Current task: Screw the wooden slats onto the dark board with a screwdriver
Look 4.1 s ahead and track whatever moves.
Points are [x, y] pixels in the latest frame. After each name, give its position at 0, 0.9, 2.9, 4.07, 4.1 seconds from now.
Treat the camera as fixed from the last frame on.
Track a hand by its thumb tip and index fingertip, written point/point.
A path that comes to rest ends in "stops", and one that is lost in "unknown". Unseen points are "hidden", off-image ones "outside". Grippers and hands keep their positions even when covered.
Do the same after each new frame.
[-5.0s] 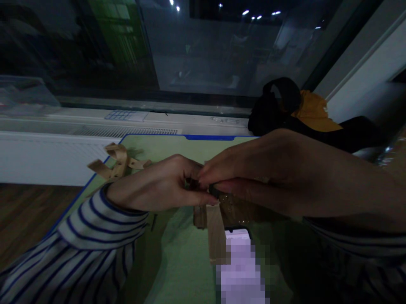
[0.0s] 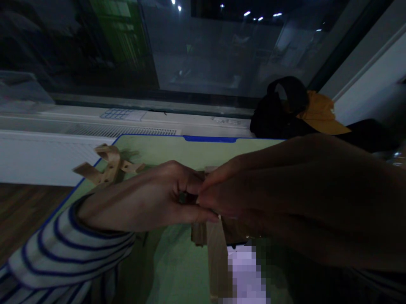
right hand: [238, 207]/[212, 205] [231, 204]/[213, 206] [225, 203]/[213, 207] [227, 206]/[205, 202] [226, 209]/[207, 203]

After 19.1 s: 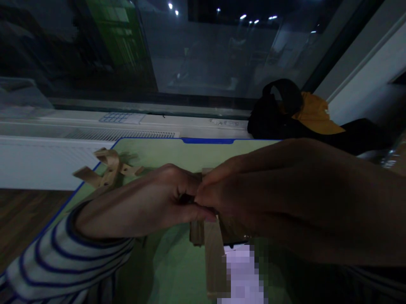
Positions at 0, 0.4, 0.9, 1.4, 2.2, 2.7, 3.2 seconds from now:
small black-handled screwdriver: [211, 203] [212, 203] [212, 204] [212, 199] [203, 198] [203, 201] [204, 205]
right hand: [233, 206]/[203, 199] [223, 197]/[217, 205] [229, 199]/[218, 208] [214, 224]/[198, 211] unknown

